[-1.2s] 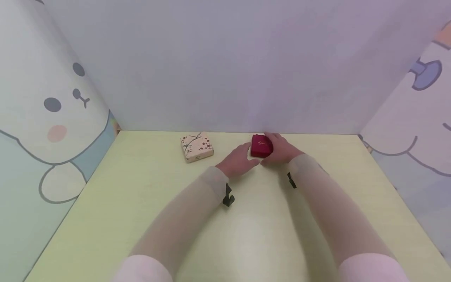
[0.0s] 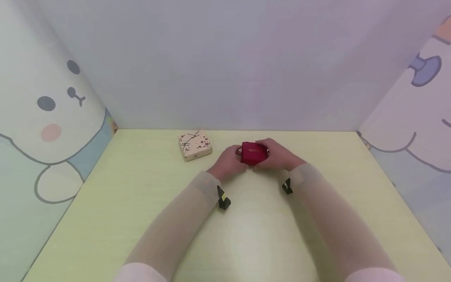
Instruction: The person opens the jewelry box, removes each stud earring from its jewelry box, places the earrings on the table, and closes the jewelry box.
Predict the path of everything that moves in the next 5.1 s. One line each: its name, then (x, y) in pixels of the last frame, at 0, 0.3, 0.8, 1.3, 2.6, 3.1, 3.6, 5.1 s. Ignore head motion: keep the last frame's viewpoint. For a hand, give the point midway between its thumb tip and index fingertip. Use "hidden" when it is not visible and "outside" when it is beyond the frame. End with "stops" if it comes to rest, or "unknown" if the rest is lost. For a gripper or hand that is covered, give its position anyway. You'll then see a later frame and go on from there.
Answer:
red jewelry box lid with gold lettering: (254, 152) (250, 156) (239, 166) (236, 178) (232, 186) stops
red jewelry box base with black lining: (252, 161) (249, 165) (238, 178) (235, 192) (231, 198) stops
left hand: (245, 157) (242, 161) (232, 171) (228, 182) (227, 189) stops
right hand: (255, 156) (251, 160) (241, 171) (237, 182) (230, 191) (231, 191) stops

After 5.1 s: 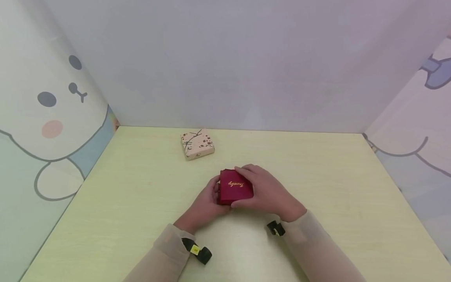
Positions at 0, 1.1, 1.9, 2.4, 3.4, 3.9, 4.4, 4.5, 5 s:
red jewelry box lid with gold lettering: (235, 185) (238, 182) (254, 158) (262, 142) stops
red jewelry box base with black lining: (233, 199) (233, 199) (236, 189) stops
right hand: (233, 189) (235, 186) (253, 161) (261, 145) (258, 146) (258, 144) (259, 144) (259, 144) (260, 148)

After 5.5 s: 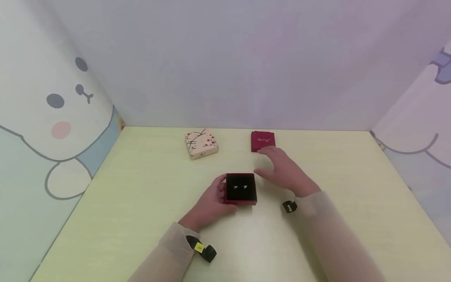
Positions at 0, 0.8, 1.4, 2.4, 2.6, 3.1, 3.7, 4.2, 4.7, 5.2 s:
right hand: (257, 163) (245, 181) (244, 187) (243, 190) (244, 190) (245, 191) (247, 188) (252, 184) (255, 179) (265, 169)

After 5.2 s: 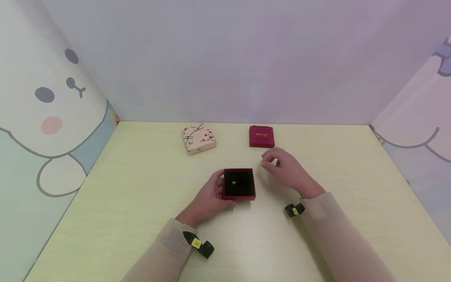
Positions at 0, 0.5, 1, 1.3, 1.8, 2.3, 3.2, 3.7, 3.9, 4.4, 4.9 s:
right hand: (263, 165) (273, 153) (274, 155) (272, 155) (272, 155) (264, 157) (238, 171) (234, 177) (233, 179) (232, 182) (234, 185)

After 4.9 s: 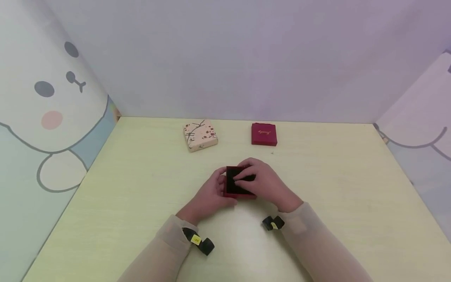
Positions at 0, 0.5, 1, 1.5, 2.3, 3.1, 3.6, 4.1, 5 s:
small silver stud earring: (235, 180) (235, 180) hidden hidden hidden (247, 166) (253, 157) (261, 149) hidden
right hand: (236, 184) (237, 184) (237, 182) (238, 180) (244, 174) (248, 166) (255, 158) (263, 150) (261, 149)

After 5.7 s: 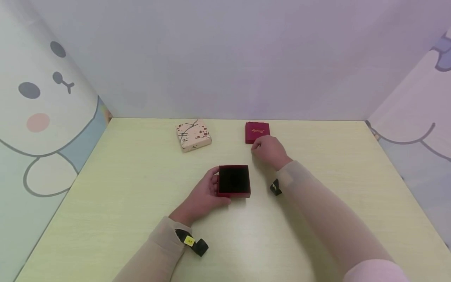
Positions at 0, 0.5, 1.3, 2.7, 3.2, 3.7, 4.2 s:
right hand: (255, 151) (257, 147) (264, 131) (252, 133) (252, 133) (255, 132) (251, 135)

